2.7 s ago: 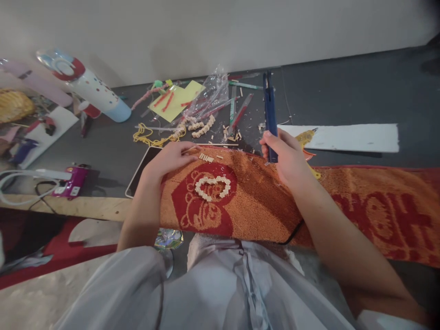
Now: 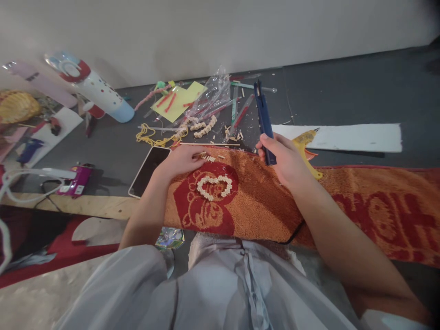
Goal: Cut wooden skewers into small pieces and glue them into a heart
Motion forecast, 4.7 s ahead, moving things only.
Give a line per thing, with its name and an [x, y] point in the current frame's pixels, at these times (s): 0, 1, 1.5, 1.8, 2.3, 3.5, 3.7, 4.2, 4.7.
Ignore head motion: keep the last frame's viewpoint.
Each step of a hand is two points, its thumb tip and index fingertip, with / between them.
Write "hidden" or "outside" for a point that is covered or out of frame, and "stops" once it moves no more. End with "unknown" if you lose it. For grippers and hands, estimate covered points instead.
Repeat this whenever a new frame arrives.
blue cutting pliers: [264, 122] [264, 122] [264, 122] [264, 122] [262, 123] [253, 128] stops
left hand: [203, 161]/[209, 158] [204, 161]/[212, 158] [203, 161]/[208, 160] [202, 161]/[209, 158] [198, 156]/[201, 152] [197, 149]/[199, 151] [210, 153]/[207, 156] [225, 158]/[217, 155] [226, 157]/[218, 153]
right hand: [260, 133]/[264, 148] [260, 134]/[265, 148] [259, 134]/[265, 148] [260, 134]/[265, 149] [258, 135]/[263, 150] [250, 141]/[256, 155] [251, 140]/[257, 153] [252, 140]/[257, 152] [252, 141]/[256, 149]

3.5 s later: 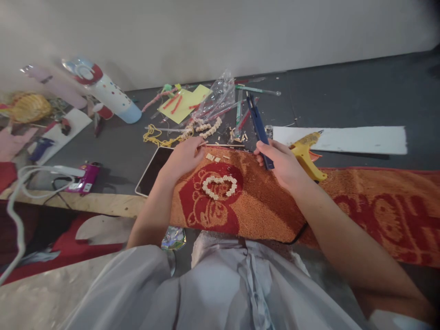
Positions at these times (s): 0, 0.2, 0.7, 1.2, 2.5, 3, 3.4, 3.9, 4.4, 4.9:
small cut skewer piece: [226, 157] [226, 157] [227, 157] hidden [218, 159] stops
left hand: [203, 149]/[204, 151] [216, 153]/[212, 156] [230, 158]/[222, 156] [231, 157]/[222, 153] [205, 157]/[204, 154] [204, 157]/[207, 153] [204, 156]/[208, 153] [204, 156]/[208, 152] [197, 139]/[192, 138] [198, 153]/[199, 153]

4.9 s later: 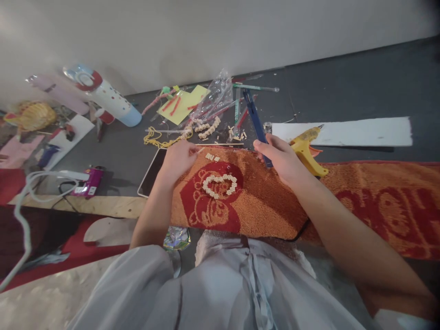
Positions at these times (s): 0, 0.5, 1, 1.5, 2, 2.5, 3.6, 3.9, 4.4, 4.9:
blue cutting pliers: [257, 126] [255, 126] [254, 127] [253, 128] [247, 130] [226, 150] stops
short wooden skewer: hidden hidden hidden hidden [200, 140] [191, 146] [197, 134] stops
left hand: [198, 153]/[199, 153] [201, 159]/[202, 159] [201, 160]/[203, 160] [202, 159]/[202, 160] [200, 144]/[199, 144] [191, 137]/[188, 135] [199, 142]/[194, 133] [199, 142]/[181, 134] stops
right hand: [253, 141]/[260, 149] [251, 143]/[260, 150] [250, 143]/[259, 151] [250, 144]/[257, 150] [246, 150]/[249, 150] [234, 178]/[231, 150] [233, 178]/[230, 154] [233, 178]/[230, 156] [234, 176]/[228, 155] [237, 171]/[229, 149]

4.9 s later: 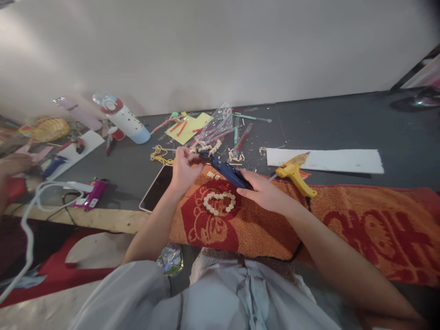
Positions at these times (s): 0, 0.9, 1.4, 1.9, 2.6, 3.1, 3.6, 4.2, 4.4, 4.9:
blue cutting pliers: [228, 171] [226, 168] [227, 168] [232, 154] [225, 158] [225, 157] [229, 159] [226, 162] stops
short wooden skewer: [202, 154] [205, 155] [207, 156] [219, 134] [221, 135] [222, 134] [222, 135] [214, 143] [213, 144] [203, 150]
left hand: [203, 164]/[188, 156] [202, 162]/[205, 170] [205, 162]/[206, 172] [240, 170]/[232, 164] [240, 173]/[235, 161] [240, 171]/[235, 161] [209, 153]/[209, 150] [201, 158]/[204, 165] [203, 158]/[206, 164] [205, 154]/[207, 155]
right hand: [237, 189]/[230, 169] [236, 186]/[228, 168] [236, 185]/[228, 168] [238, 177]/[229, 160] [230, 182]/[222, 165] [230, 180]/[223, 167] [235, 180]/[231, 166] [234, 183]/[229, 169] [233, 186]/[230, 172] [235, 192]/[237, 159]

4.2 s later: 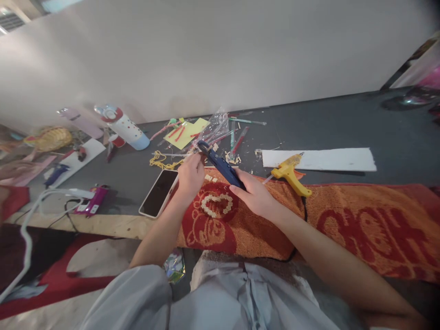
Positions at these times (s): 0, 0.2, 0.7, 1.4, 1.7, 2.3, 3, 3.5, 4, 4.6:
short wooden skewer: [210, 147] [209, 148] [198, 154] [210, 146] [210, 146] [211, 144] [205, 152] [202, 154] stops
left hand: [198, 162]/[201, 168] [199, 162]/[202, 167] [201, 158]/[203, 159] [236, 174]/[232, 176] [235, 171]/[232, 175] [221, 161]/[221, 171] [201, 162]/[206, 165] [203, 161]/[209, 153] [207, 159]/[206, 161] [208, 158]/[205, 167]
right hand: [230, 185]/[225, 172] [228, 188]/[226, 174] [231, 193]/[231, 161] [229, 181]/[223, 168] [227, 182]/[220, 168] [229, 180]/[225, 169] [227, 190]/[226, 175] [234, 195]/[226, 173] [233, 194]/[227, 172] [234, 193]/[230, 170]

